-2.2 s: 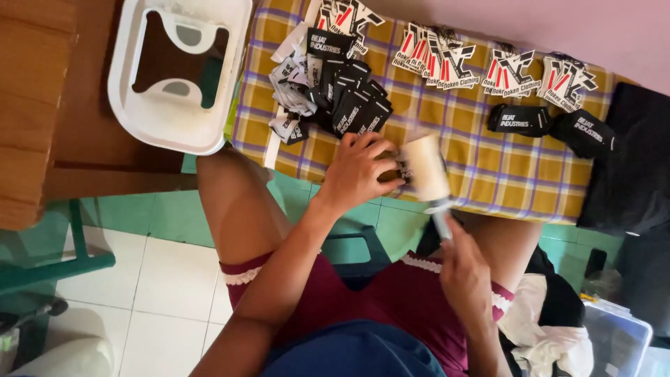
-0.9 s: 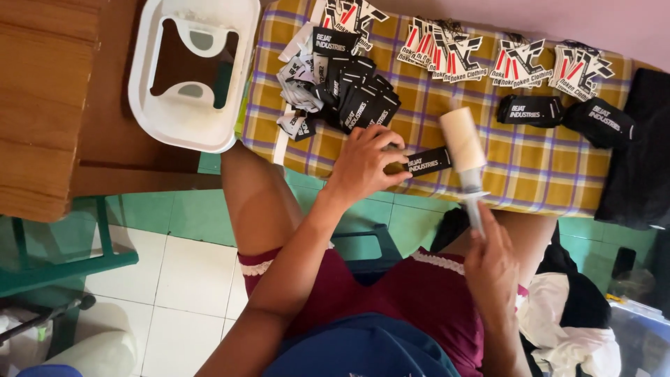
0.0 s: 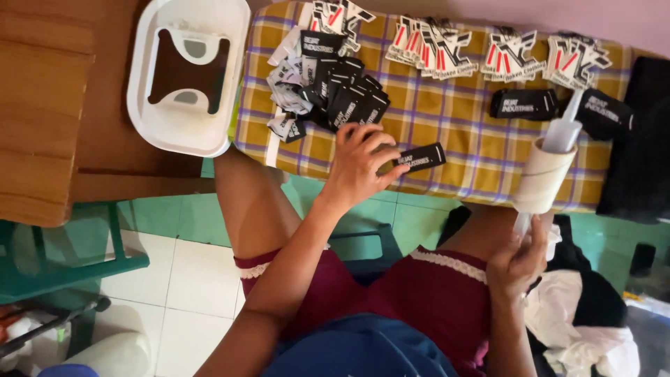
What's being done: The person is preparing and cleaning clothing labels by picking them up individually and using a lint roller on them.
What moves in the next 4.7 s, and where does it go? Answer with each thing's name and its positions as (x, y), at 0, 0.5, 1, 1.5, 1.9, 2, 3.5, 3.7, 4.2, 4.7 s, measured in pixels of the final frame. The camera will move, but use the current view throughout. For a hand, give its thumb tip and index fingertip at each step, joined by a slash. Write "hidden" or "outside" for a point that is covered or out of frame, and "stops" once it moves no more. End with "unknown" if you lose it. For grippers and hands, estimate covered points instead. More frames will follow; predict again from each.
lint roller: (544, 178) (553, 173) (566, 174) (588, 172) (590, 168) (591, 166) (465, 161) (493, 165) (499, 171) (495, 162)
black clothing label: (418, 159) (421, 162) (442, 159) (533, 104) (528, 104) stops
black clothing label: hidden hidden hidden hidden hidden hidden (425, 155) (417, 148) (384, 109) (430, 161)
left hand: (410, 168)/(397, 156) (428, 174)/(424, 165) (447, 168)/(451, 138) (537, 114)/(562, 75) (433, 118)/(434, 108) (395, 120)/(391, 115) (410, 171)/(408, 169) (406, 155)/(413, 148) (371, 122)/(375, 116) (431, 183)/(430, 158)
right hand: (519, 234)/(538, 218) (527, 229)/(543, 210) (533, 232)/(551, 213) (546, 233)/(564, 215) (548, 230)/(566, 210) (547, 227)/(566, 208) (465, 230)/(471, 206) (480, 231)/(492, 208) (488, 232)/(498, 209) (481, 226)/(495, 205)

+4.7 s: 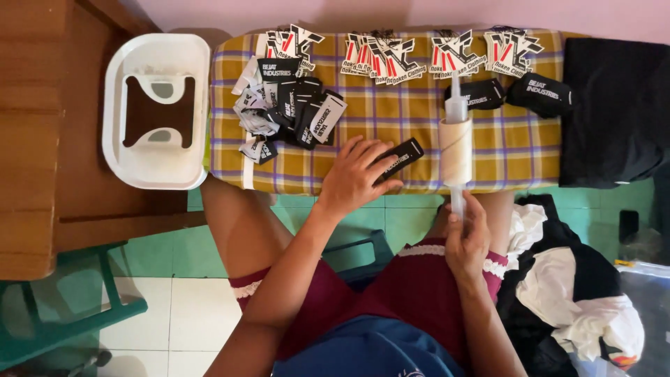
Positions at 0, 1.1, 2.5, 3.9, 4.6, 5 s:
lint roller: (456, 153) (458, 139) (454, 149) (442, 154) (402, 164) (406, 156)
left hand: (402, 181)/(396, 158) (393, 174)/(391, 165) (397, 173)/(392, 167) (389, 185)/(386, 173) (387, 186)/(381, 176) (392, 183)/(381, 175)
right hand: (455, 214)/(465, 193) (463, 201)/(467, 182) (459, 210)/(463, 191) (442, 235)/(451, 202) (421, 239)/(421, 209) (418, 239)/(422, 205)

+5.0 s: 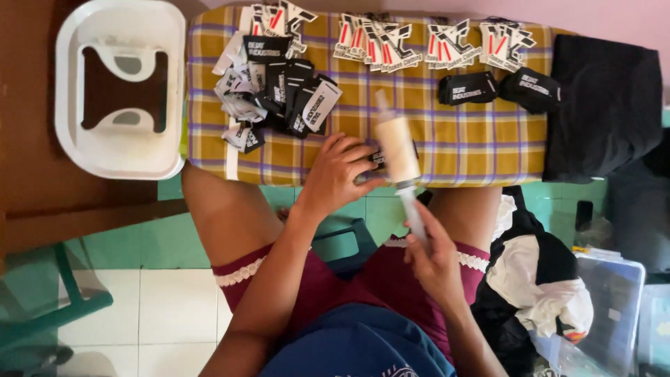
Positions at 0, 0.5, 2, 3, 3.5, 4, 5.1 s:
lint roller: (399, 151) (419, 146) (392, 154) (489, 149) (509, 151) (498, 148) (479, 142)
black clothing label: (381, 158) (384, 156) (392, 154) (407, 154) (480, 88) (473, 89) (425, 142)
stack of black labels: (468, 89) (468, 89) (468, 89) (468, 89) (468, 89) (474, 90) (426, 142)
left hand: (384, 178)/(372, 169) (378, 168)/(372, 169) (377, 168)/(373, 167) (406, 163)/(411, 149) (474, 97)/(475, 89) (460, 106)/(460, 90) (414, 157)/(406, 148)
right hand: (411, 235)/(415, 201) (421, 233)/(430, 201) (418, 232)/(418, 199) (472, 216)/(486, 195) (483, 218)/(497, 197) (475, 215)/(490, 195) (463, 213)/(477, 191)

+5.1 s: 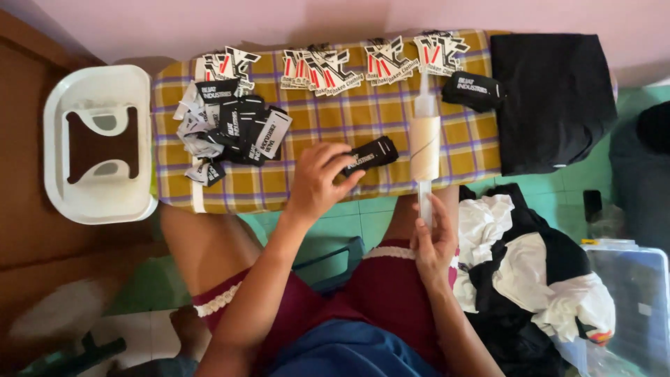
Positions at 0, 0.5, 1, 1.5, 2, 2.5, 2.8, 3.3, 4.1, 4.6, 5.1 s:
lint roller: (425, 149) (392, 146) (393, 154) (431, 162) (449, 155) (450, 156) (435, 150) (444, 153) (370, 166) (395, 162) (408, 153)
black clothing label: (371, 156) (361, 160) (362, 161) (375, 155) (403, 101) stops
black label with white back: (272, 134) (272, 134) (272, 134) (272, 134) (272, 134) (272, 134) (277, 134) (290, 141) (347, 171) stops
stack of black labels: (371, 156) (361, 160) (362, 161) (375, 155) (403, 101) stops
left hand: (363, 171)/(354, 164) (356, 172)/(351, 166) (358, 177)/(353, 165) (376, 175)/(369, 151) (401, 119)/(398, 104) (332, 133)/(329, 130) (288, 145)/(287, 126) (286, 136)/(281, 119) (343, 176)/(342, 175) (344, 180)/(341, 183) (341, 181)/(345, 176)
right hand: (421, 220)/(432, 197) (422, 225)/(411, 190) (415, 224)/(411, 195) (445, 226)/(444, 202) (455, 220)/(460, 196) (456, 218)/(461, 194) (445, 213)/(448, 191) (453, 218)/(455, 195) (383, 237)/(387, 210) (398, 236)/(405, 211) (413, 227)/(422, 200)

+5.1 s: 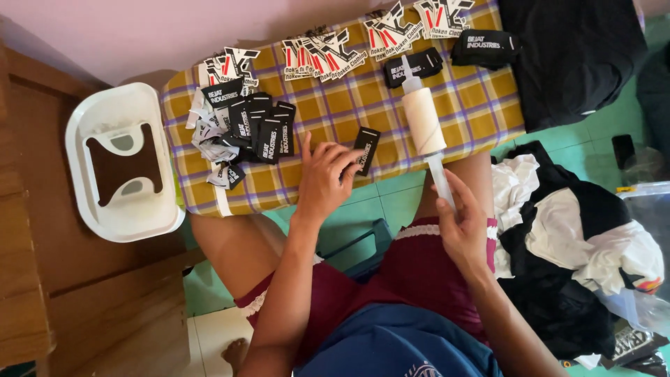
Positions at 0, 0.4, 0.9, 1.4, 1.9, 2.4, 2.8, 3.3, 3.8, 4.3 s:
lint roller: (424, 123) (404, 134) (398, 137) (401, 134) (413, 131) (401, 135) (405, 131) (378, 144) (377, 134) (391, 103)
left hand: (359, 162)/(362, 157) (364, 166)/(361, 147) (355, 155)/(356, 148) (357, 158)/(358, 149) (350, 155)/(360, 145) (353, 157)/(361, 146) (356, 155)/(363, 148) (359, 161)/(341, 146) (358, 158)/(305, 115) (359, 160)/(323, 110)
right hand: (440, 198)/(445, 169) (433, 201)/(431, 174) (428, 205)/(424, 180) (430, 200)/(428, 173) (433, 206)/(434, 179) (427, 212)/(427, 184) (432, 208)/(433, 178) (421, 205)/(415, 180) (431, 185)/(431, 173) (443, 174)/(452, 168)

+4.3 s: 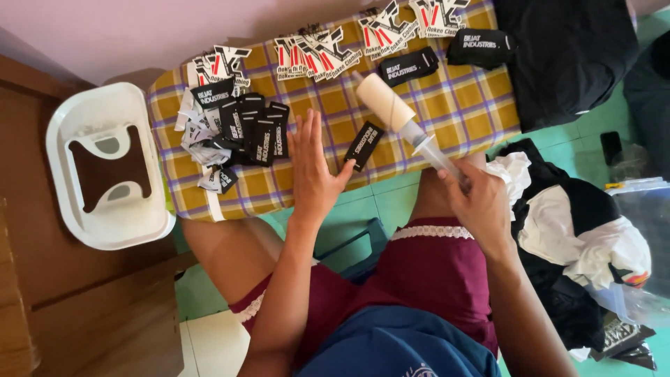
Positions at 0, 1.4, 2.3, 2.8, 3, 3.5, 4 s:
lint roller: (386, 104) (363, 124) (368, 125) (364, 139) (373, 117) (382, 107) (386, 107)
black label with white back: (363, 146) (362, 149) (360, 150) (357, 155) (362, 146) (364, 164) (336, 149)
left hand: (354, 162)/(317, 111) (353, 161)/(336, 115) (351, 162)/(330, 116) (350, 164)/(330, 114) (350, 161)/(345, 118) (362, 178)/(368, 179) (332, 140)/(320, 126)
right hand: (439, 175)/(448, 169) (376, 160)/(383, 116) (392, 154)/(407, 139) (392, 161)/(396, 147) (398, 145)/(404, 131) (400, 138)/(410, 124) (402, 137)/(412, 124)

